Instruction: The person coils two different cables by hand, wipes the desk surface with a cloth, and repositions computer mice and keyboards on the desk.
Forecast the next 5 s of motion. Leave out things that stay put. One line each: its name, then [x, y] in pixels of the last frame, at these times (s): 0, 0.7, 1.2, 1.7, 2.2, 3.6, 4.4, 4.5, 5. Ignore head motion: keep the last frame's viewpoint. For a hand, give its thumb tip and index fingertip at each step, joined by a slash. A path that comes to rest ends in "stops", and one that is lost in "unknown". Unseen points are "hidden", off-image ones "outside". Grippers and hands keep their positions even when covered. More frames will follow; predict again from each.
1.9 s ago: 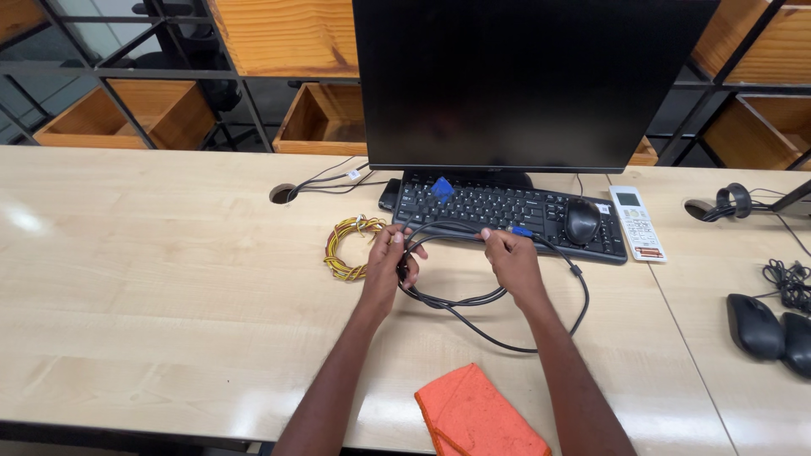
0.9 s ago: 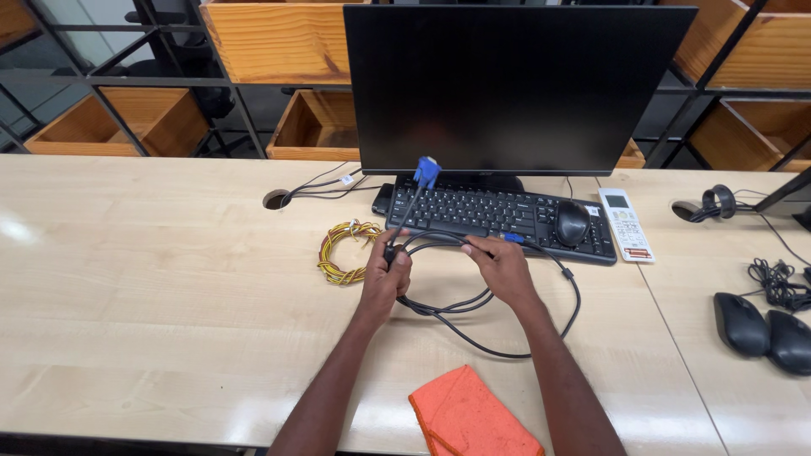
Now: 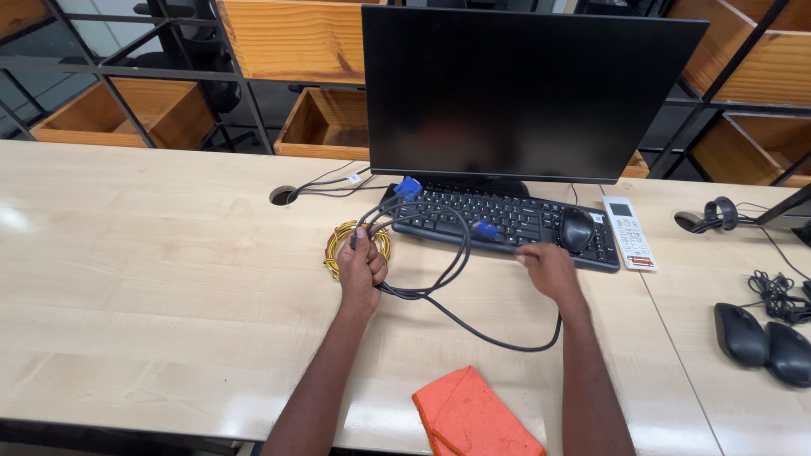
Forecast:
black VGA cable with blue plugs: [426, 256] [457, 288] [450, 282] [456, 284] [440, 272] [435, 314] [448, 333] [448, 337] [439, 299]
left hand: [360, 229]/[376, 231] [414, 255]/[421, 242] [405, 247]/[411, 239] [415, 254]/[422, 242] [389, 240]/[398, 234] [405, 263]/[412, 267] [434, 283]/[439, 264] [436, 288]/[439, 272] [419, 262]/[424, 250]
right hand: [519, 258]/[517, 252] [436, 278]/[439, 276] [517, 259]/[508, 250] [428, 283]/[430, 265] [525, 236]/[513, 237] [471, 286]/[460, 279] [442, 273]/[442, 275] [442, 275]/[443, 272] [443, 277]/[440, 268]

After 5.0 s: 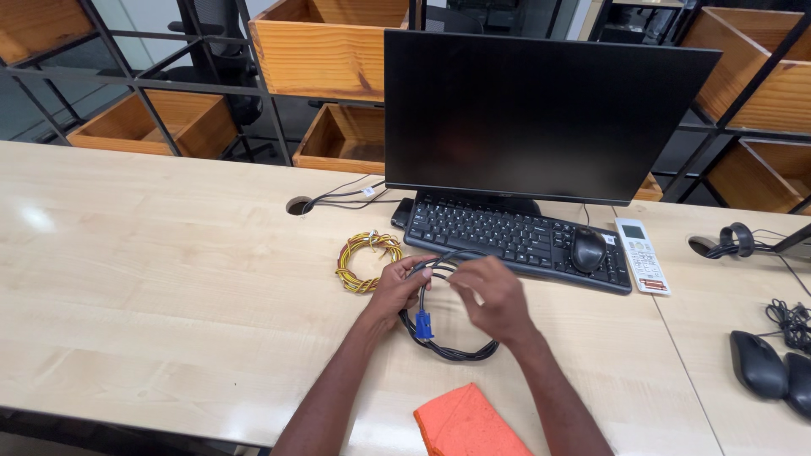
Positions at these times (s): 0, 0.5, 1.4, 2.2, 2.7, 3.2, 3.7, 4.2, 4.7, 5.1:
black VGA cable with blue plugs: [450, 310] [468, 318] [452, 305] [464, 315] [468, 317] [465, 294] [456, 286] [463, 295] [459, 295] [464, 315]
left hand: [431, 272]/[436, 260] [434, 270]/[445, 270] [434, 256]/[433, 252] [451, 274]/[455, 282] [464, 289]/[460, 279] [432, 258]/[437, 265] [434, 261]/[441, 260] [431, 262]/[443, 266] [433, 269]/[450, 257] [451, 289]/[453, 272]
right hand: [454, 288]/[452, 279] [439, 302]/[428, 296] [507, 313]/[504, 328] [545, 230]/[519, 240] [478, 273]/[472, 252] [536, 239]/[543, 229] [457, 281]/[508, 221] [480, 272]/[511, 226] [478, 275]/[486, 226] [474, 278]/[492, 218]

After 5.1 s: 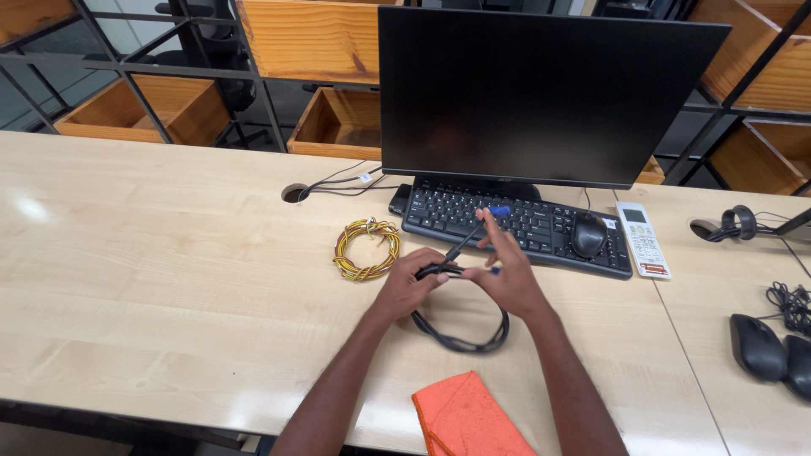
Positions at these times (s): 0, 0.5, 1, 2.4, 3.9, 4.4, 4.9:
black VGA cable with blue plugs: [460, 304] [473, 318] [471, 293] [459, 291] [454, 264] [435, 248] [445, 262]
left hand: [447, 278]/[449, 261] [457, 278]/[457, 247] [429, 255]/[440, 246] [407, 247]/[393, 222] [430, 268]/[436, 232] [417, 248]/[415, 229] [418, 249]/[420, 231]
right hand: [470, 267]/[488, 205] [476, 251]/[463, 254] [489, 247]/[490, 239] [462, 269]/[463, 249] [475, 243]/[471, 246] [453, 268]/[460, 252] [440, 287]/[440, 302]

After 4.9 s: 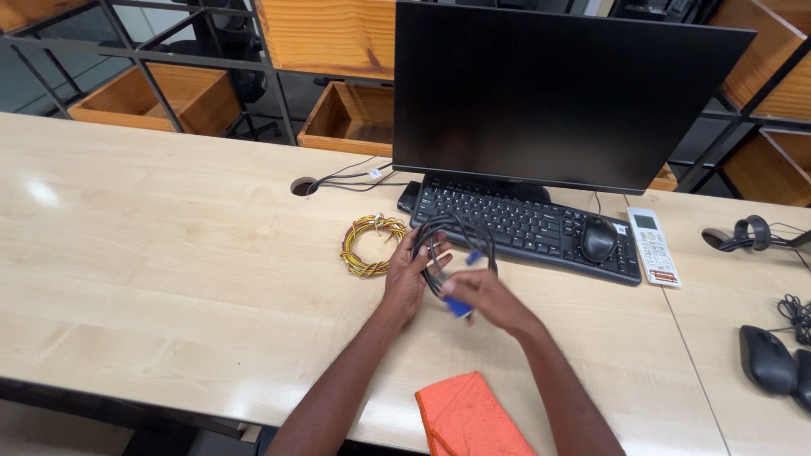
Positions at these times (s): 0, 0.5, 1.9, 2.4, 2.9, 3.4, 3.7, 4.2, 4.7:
black VGA cable with blue plugs: [452, 260] [449, 265] [480, 288] [426, 265] [362, 240] [322, 227] [258, 193] [254, 177] [252, 179]
coiled yellow wire: [374, 244] [374, 244] [368, 236] [324, 220] [278, 208] [222, 192] [164, 173] stops
left hand: [426, 245]/[429, 227] [418, 245]/[429, 231] [379, 267]/[382, 256] [320, 245]/[329, 242] [277, 225]/[280, 222] [215, 209]/[218, 209] [146, 191]/[156, 186] [146, 192]/[157, 184] [172, 195]/[178, 172]
right hand: [446, 284]/[446, 299] [451, 279]/[467, 279] [493, 287]/[506, 271] [445, 266]/[453, 265] [377, 239]/[390, 246] [335, 226]/[347, 234] [269, 192]/[280, 200] [251, 176]/[264, 191] [274, 204]/[291, 206]

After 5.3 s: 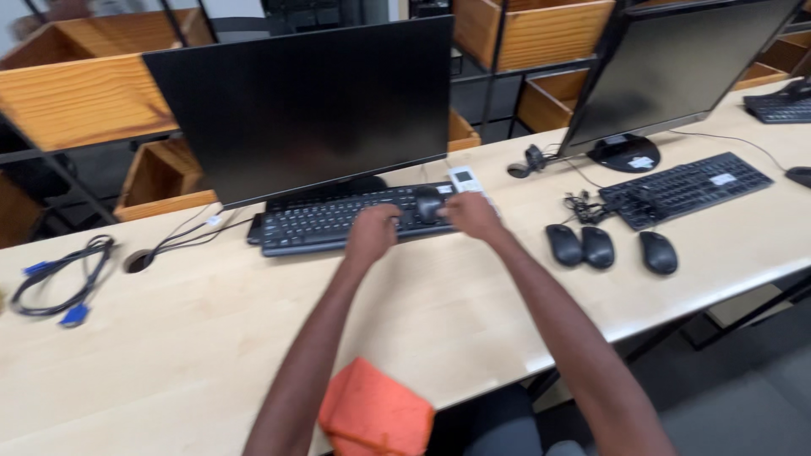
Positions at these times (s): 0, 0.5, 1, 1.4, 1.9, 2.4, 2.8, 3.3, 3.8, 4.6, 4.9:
black wired mouse: [564, 244] [568, 240] [553, 260] [476, 268] [311, 298] [57, 388] outside outside outside hidden hidden
black wired mouse: [597, 247] [593, 247] [590, 256] [581, 260] [455, 290] [230, 364] [65, 406] [31, 405] [32, 394] [31, 402] [31, 402]
left hand: [392, 221]/[398, 213] [580, 245]/[551, 211] [574, 258]/[551, 236] [498, 262]/[490, 245] [333, 287]/[330, 265] [75, 381]/[71, 349] outside outside outside [369, 244]/[365, 247] [502, 240]/[499, 232]
right hand: [441, 213]/[449, 213] [579, 225]/[606, 214] [568, 240]/[587, 217] [558, 235]/[577, 225] [428, 267]/[447, 255] [186, 357]/[208, 332] [11, 416]/[54, 382] outside/[14, 362] outside/[35, 346] [405, 218]/[411, 218] [562, 214]/[570, 207]

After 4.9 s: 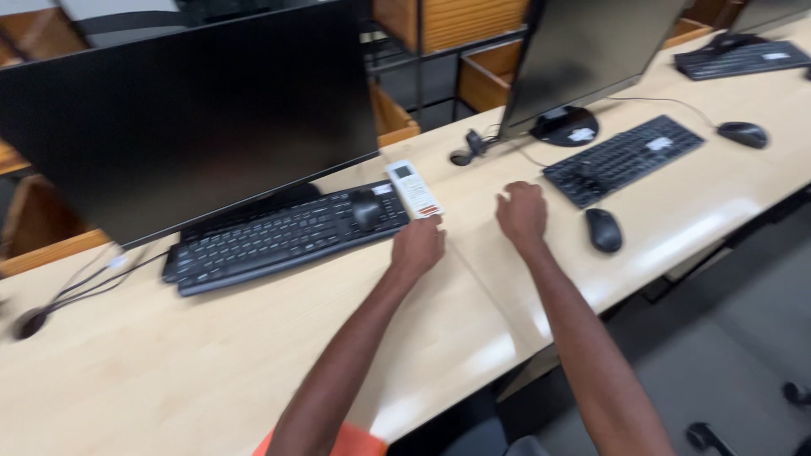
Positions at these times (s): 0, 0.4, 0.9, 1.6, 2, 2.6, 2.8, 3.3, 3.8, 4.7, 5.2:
black wired mouse: [603, 229] [598, 230] [576, 232] [169, 345] outside [11, 346] outside [21, 362] stops
white remote control: [414, 190] [414, 190] [414, 190] [414, 190] [414, 190] [414, 190] [414, 190] [414, 190] [411, 189] [347, 310] [52, 422]
left hand: [441, 235]/[438, 227] [596, 242]/[580, 218] [602, 261]/[582, 226] [210, 362]/[170, 318] [41, 403]/outside [62, 351]/outside [65, 350]/[14, 338] [257, 285]/[255, 269] [318, 276]/[316, 261] [261, 302]/[256, 290] [75, 407]/[48, 410]
right hand: [498, 200]/[505, 190] [579, 189]/[602, 166] [581, 200]/[594, 192] [200, 266]/[202, 244] [36, 302]/[46, 284] [35, 293]/[44, 270] [69, 304]/[71, 285] [266, 245]/[264, 240] [413, 209]/[424, 197] [333, 345]/[354, 323] outside

